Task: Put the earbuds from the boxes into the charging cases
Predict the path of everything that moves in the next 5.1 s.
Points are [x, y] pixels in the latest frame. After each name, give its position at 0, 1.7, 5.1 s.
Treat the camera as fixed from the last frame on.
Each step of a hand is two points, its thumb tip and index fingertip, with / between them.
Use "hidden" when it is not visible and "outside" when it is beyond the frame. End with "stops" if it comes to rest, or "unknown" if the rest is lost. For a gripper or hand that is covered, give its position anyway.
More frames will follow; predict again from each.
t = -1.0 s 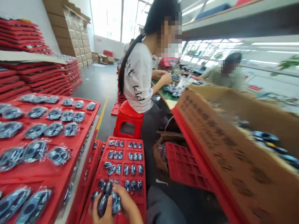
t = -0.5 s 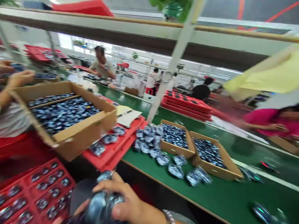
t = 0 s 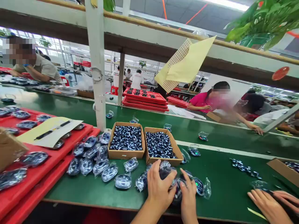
right hand: [180, 181]/[182, 170] outside outside

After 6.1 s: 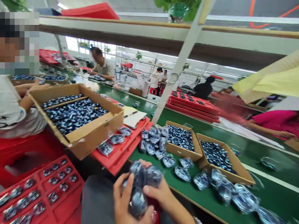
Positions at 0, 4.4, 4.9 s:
bunch of bagged charging cases: hidden [50, 209] outside
left hand: [153, 194]/[140, 170] [46, 213]/[52, 214] outside
right hand: [146, 190]/[140, 163] [50, 203]/[50, 210] outside

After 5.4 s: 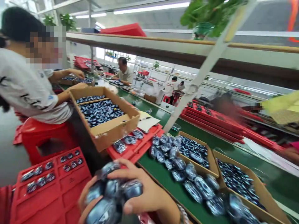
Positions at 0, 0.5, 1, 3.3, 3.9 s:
bunch of bagged charging cases: [110, 196] [277, 212] [267, 184] hidden hidden
left hand: [140, 190]/[129, 172] outside/[264, 197] [276, 186]/[263, 173] [54, 171]/[44, 174] [55, 169]/[49, 169]
right hand: [123, 220]/[108, 177] outside/[268, 192] [280, 189]/[273, 183] [63, 166]/[67, 164] [58, 165]/[58, 166]

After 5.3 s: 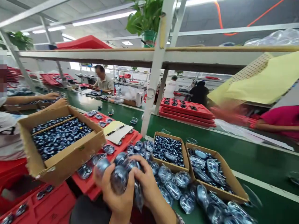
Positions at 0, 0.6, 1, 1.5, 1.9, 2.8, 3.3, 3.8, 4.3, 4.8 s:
bunch of bagged charging cases: [120, 174] [155, 132] [169, 140] hidden hidden hidden hidden hidden hidden hidden
dark blue bagged charging case: hidden hidden hidden [204, 155] [186, 185] [253, 223] hidden hidden hidden hidden
dark blue bagged charging case: hidden hidden hidden hidden hidden hidden hidden [268, 203] [262, 198] [263, 209]
left hand: [129, 173]/[113, 164] [160, 130]/[154, 124] [172, 143]/[169, 136] [184, 157]/[181, 145] [189, 199]/[191, 175] [245, 221]/[263, 218] outside [271, 210]/[287, 208] [263, 205]/[278, 193] [260, 209]/[297, 204]
right hand: [131, 168]/[129, 160] [162, 131]/[160, 130] [177, 144]/[173, 138] [201, 159]/[205, 144] [193, 199]/[188, 168] outside outside [277, 212]/[272, 197] [273, 211]/[262, 192] [280, 223]/[260, 202]

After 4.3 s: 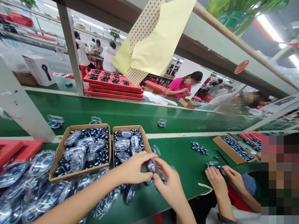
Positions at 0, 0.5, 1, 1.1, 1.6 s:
dark blue bagged charging case: [151, 166] [150, 177] [129, 134] [129, 131] [129, 154]
left hand: [150, 176]/[159, 158] [146, 184]/[165, 165] [125, 135]/[132, 131] [125, 135]/[133, 130] [124, 160]/[127, 142]
right hand: [156, 173]/[153, 159] [159, 176]/[152, 167] [169, 150]/[167, 147] [167, 147]/[166, 142] [131, 162]/[133, 151]

